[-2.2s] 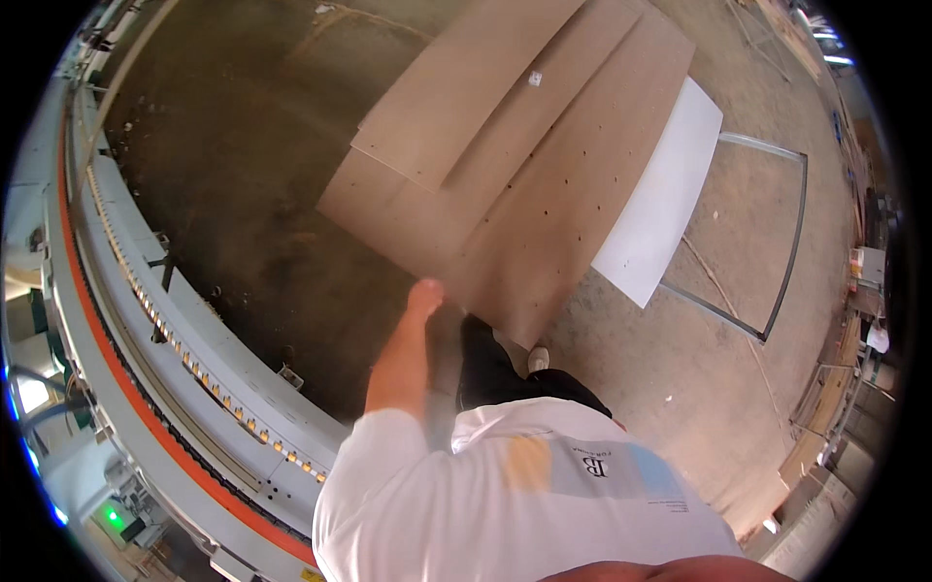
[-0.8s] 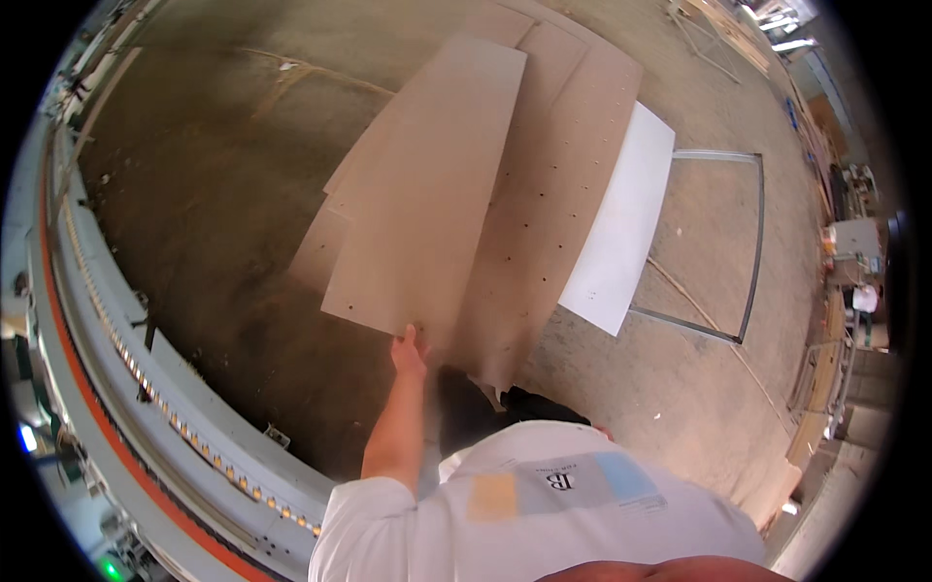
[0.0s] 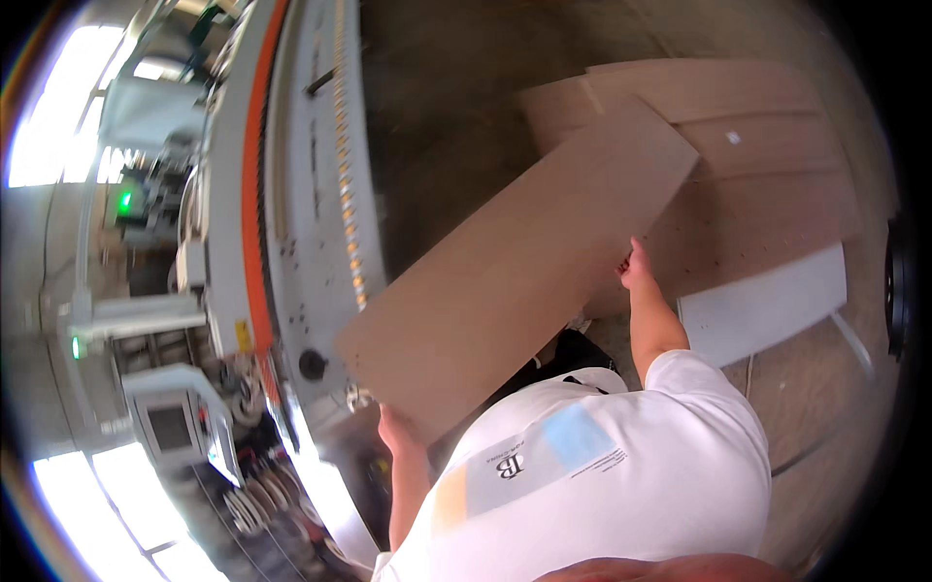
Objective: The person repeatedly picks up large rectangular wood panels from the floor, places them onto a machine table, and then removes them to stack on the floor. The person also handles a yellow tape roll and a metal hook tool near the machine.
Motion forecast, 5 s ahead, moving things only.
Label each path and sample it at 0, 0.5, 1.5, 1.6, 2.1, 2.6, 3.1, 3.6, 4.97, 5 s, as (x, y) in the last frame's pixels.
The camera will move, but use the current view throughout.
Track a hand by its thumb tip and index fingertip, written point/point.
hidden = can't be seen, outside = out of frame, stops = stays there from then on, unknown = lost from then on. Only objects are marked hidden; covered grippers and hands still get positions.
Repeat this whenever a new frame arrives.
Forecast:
wide brown wood panel: (517, 269) (465, 334) (428, 375) (423, 378) (413, 377) (400, 354) (392, 318) (306, 48) stops
left hand: (382, 402)/(400, 397) (347, 436)/(362, 435) (341, 427)/(325, 432) (336, 426)/(330, 437) (323, 423)/(329, 427) (317, 399)/(321, 404) (362, 363)/(356, 360) (397, 368)/(381, 363) (563, 207)/(563, 210) (571, 198)/(571, 202)
right hand: (632, 237)/(622, 242) (584, 297)/(577, 300) (592, 401)/(580, 403) (577, 410)/(569, 408) (564, 417)/(559, 411) (535, 393)/(534, 392) (528, 363)/(534, 357) (611, 381)/(611, 387) (576, 422)/(566, 426) (573, 424)/(563, 428)

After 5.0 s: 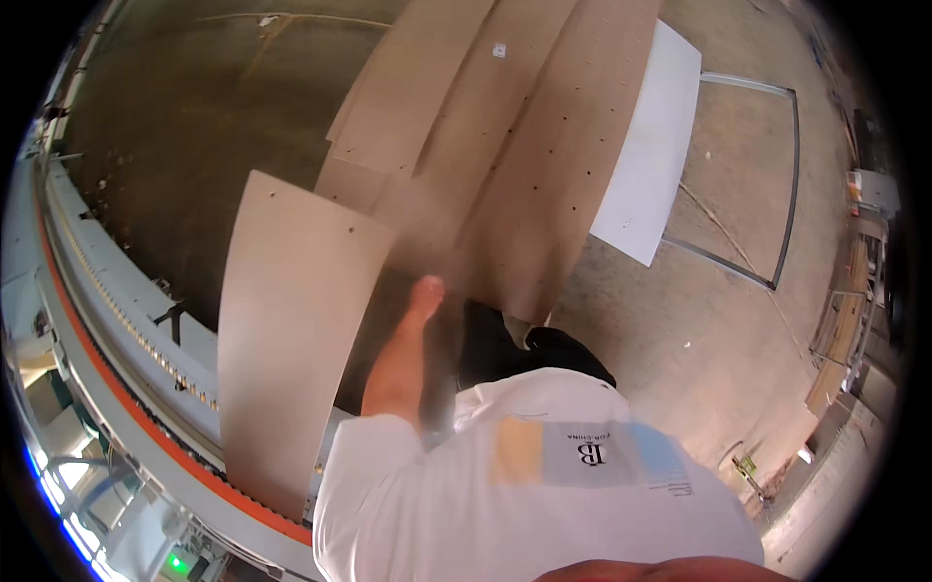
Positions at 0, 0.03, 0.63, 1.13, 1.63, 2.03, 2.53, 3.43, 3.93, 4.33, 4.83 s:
long plain brown wood panel: (415, 73) (415, 73) (419, 51) (443, 52) (485, 145) (538, 351) (500, 476) (517, 477) (504, 502) (484, 494) (471, 492)
left hand: (437, 282)/(439, 283) (435, 268)/(437, 270) (378, 166)/(379, 171) (428, 194)/(428, 198) (467, 294)/(462, 298) (484, 436)/(480, 436) (505, 558)/(503, 548) (471, 552)/(468, 552) (478, 551)/(482, 553) (459, 550)/(466, 545) (449, 548)/(457, 544)
right hand: (611, 400)/(607, 407) (610, 404)/(606, 412) (595, 444)/(590, 453) (600, 423)/(595, 431) (614, 362)/(612, 370) (603, 280)/(602, 286) (511, 303)/(510, 304) (627, 297)/(612, 292) (613, 392)/(600, 388) (593, 396)/(582, 390) (575, 422)/(568, 413)

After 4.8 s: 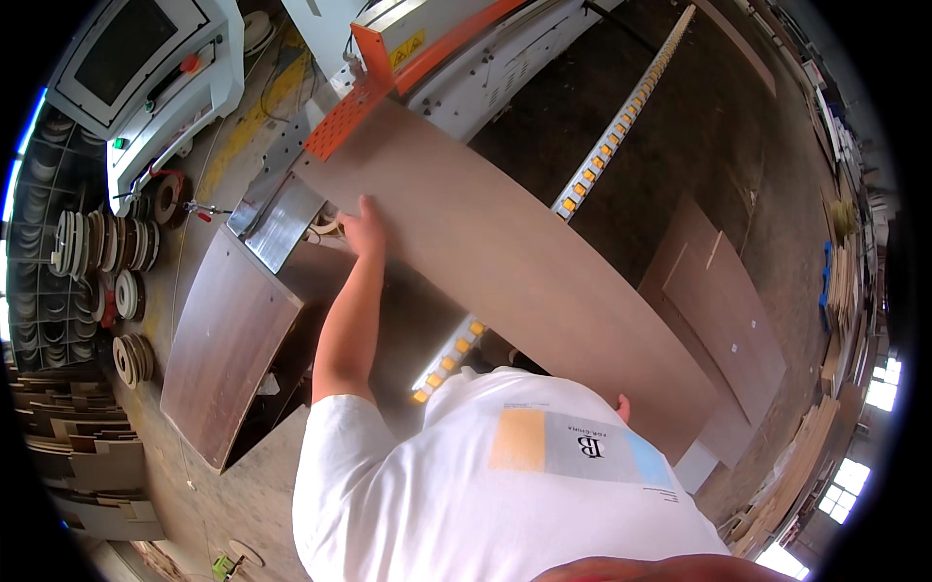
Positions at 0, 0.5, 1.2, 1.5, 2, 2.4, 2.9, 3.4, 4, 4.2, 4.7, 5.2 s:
long plain brown wood panel: (524, 265) (565, 228) (704, 28) stops
long grooved wood panel with label: (703, 349) (703, 349) (703, 349) (703, 349) (703, 349) (703, 349) (703, 349) (703, 349) (690, 312) (698, 320) (699, 340) (663, 390)
left hand: (364, 195)/(339, 209) (408, 148)/(384, 163) (556, 318)/(559, 318) (557, 307)/(559, 308) (610, 290)/(609, 290) (636, 281)/(626, 279) (649, 282)/(631, 252) (649, 281)/(632, 251) (680, 262)/(684, 247) (677, 262)/(680, 247) (661, 269)/(664, 258) (613, 338)/(612, 338)
right hand: (629, 389)/(612, 383) (653, 352)/(634, 349) (587, 411)/(585, 410) (587, 423)/(590, 421) (604, 410)/(597, 409) (571, 441)/(564, 438) (546, 454)/(535, 452) (521, 460)/(513, 457) (520, 450)/(513, 447) (531, 437)/(524, 432) (513, 423)/(506, 423) (558, 420)/(551, 422)

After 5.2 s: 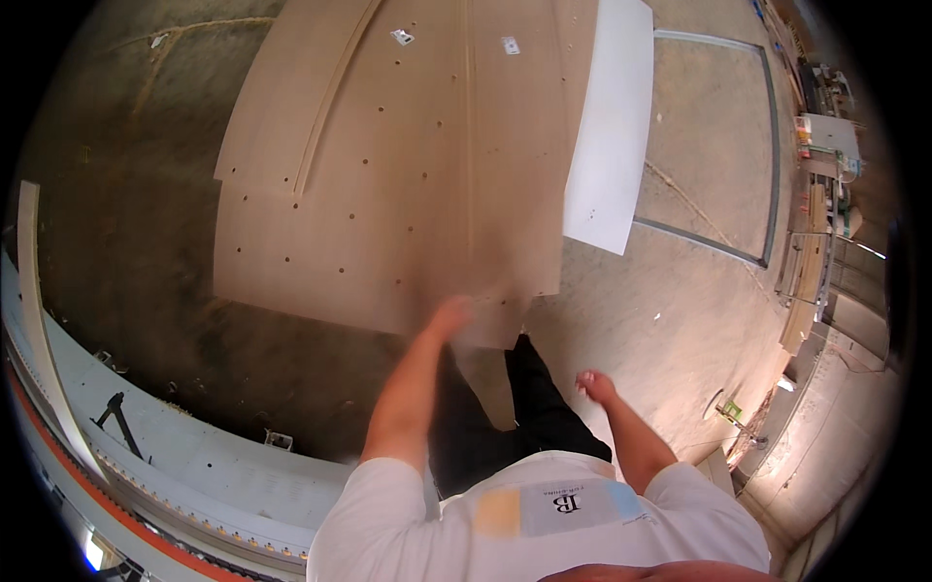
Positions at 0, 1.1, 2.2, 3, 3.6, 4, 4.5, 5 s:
long grooved wood panel with label: (513, 131) (619, 154) (579, 574) (529, 515) (521, 512) (521, 532) (506, 562) (500, 575)
left hand: (467, 313)/(464, 298) (521, 415)/(519, 407) outside/(496, 580) (516, 557)/(502, 570) (505, 557)/(495, 573) (493, 566)/(482, 574) (468, 579)/(475, 566) outside/(466, 570)
right hand: (579, 377)/(581, 384) (602, 273)/(587, 278) (586, 415)/(585, 411) (550, 338)/(545, 328) (566, 301)/(558, 300) (609, 341)/(592, 337) (607, 400)/(593, 394) (591, 422)/(579, 414)

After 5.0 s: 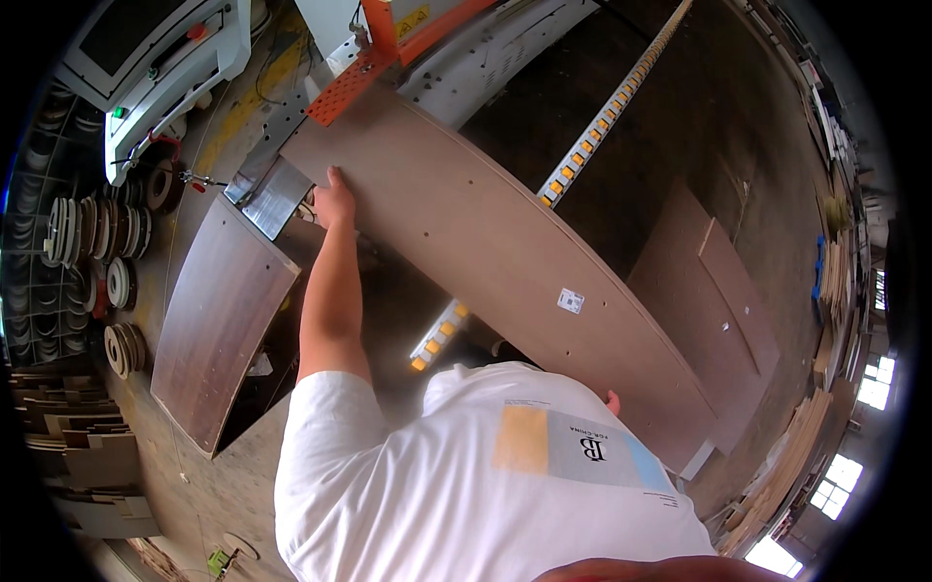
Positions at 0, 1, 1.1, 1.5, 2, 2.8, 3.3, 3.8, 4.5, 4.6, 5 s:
long grooved wood panel with label: (502, 255) (539, 215) (547, 210) (588, 198) (634, 133) stops
shorter grooved wood panel with label: (737, 291) (737, 291) (737, 291) (737, 291) (737, 291) (737, 291) (737, 291) (737, 291) (711, 274) (713, 277) (724, 306)
left hand: (333, 166)/(323, 189) (368, 130)/(359, 154) (374, 120)/(365, 145) (433, 108)/(436, 125) (547, 214)/(539, 183) (531, 190)/(528, 160) (607, 245)/(602, 239) (661, 232)/(661, 233) (698, 219)/(691, 212) (701, 224)/(693, 218) (697, 253)/(684, 244)
right hand: (624, 391)/(608, 385) (639, 355)/(623, 352) (647, 342)/(630, 340) (626, 333)/(623, 333) (544, 409)/(541, 407) (631, 348)/(622, 347) (592, 381)/(585, 383) (580, 360)/(569, 359) (592, 354)/(581, 355) (590, 346)/(578, 347) (574, 359)/(566, 355)

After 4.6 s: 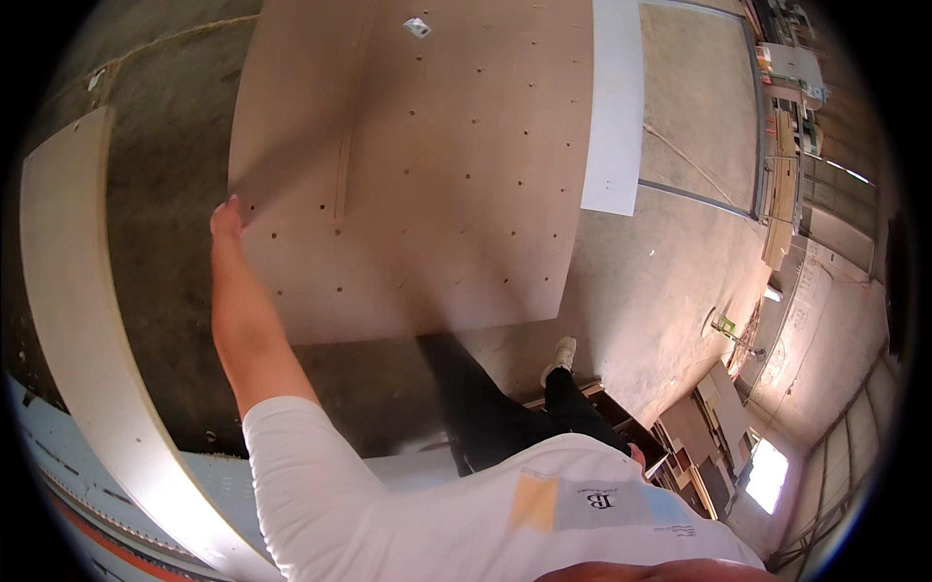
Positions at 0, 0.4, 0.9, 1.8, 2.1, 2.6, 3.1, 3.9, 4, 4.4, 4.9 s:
shorter grooved wood panel with label: (303, 87) (376, 63) (557, 147) (621, 302) (603, 382) (631, 494) (565, 429) (550, 401) (547, 392) (544, 406) (542, 455)
left hand: (234, 192)/(232, 201) (327, 219)/(319, 232) (569, 325)/(562, 326) (617, 443)/(617, 428) (607, 464)/(601, 462) (587, 516)/(576, 525) (598, 488)/(587, 501) (594, 483)/(584, 499) (593, 481)/(583, 496) (580, 498)/(571, 509) (556, 522)/(556, 513)
right hand: (622, 445)/(621, 445) (621, 422)/(616, 423) (659, 269)/(659, 257) (655, 354)/(636, 355) (625, 420)/(618, 414) (622, 361)/(616, 355) (591, 328)/(583, 316) (613, 274)/(601, 275) (627, 272)/(613, 271) (650, 310)/(633, 310) (637, 402)/(626, 395)

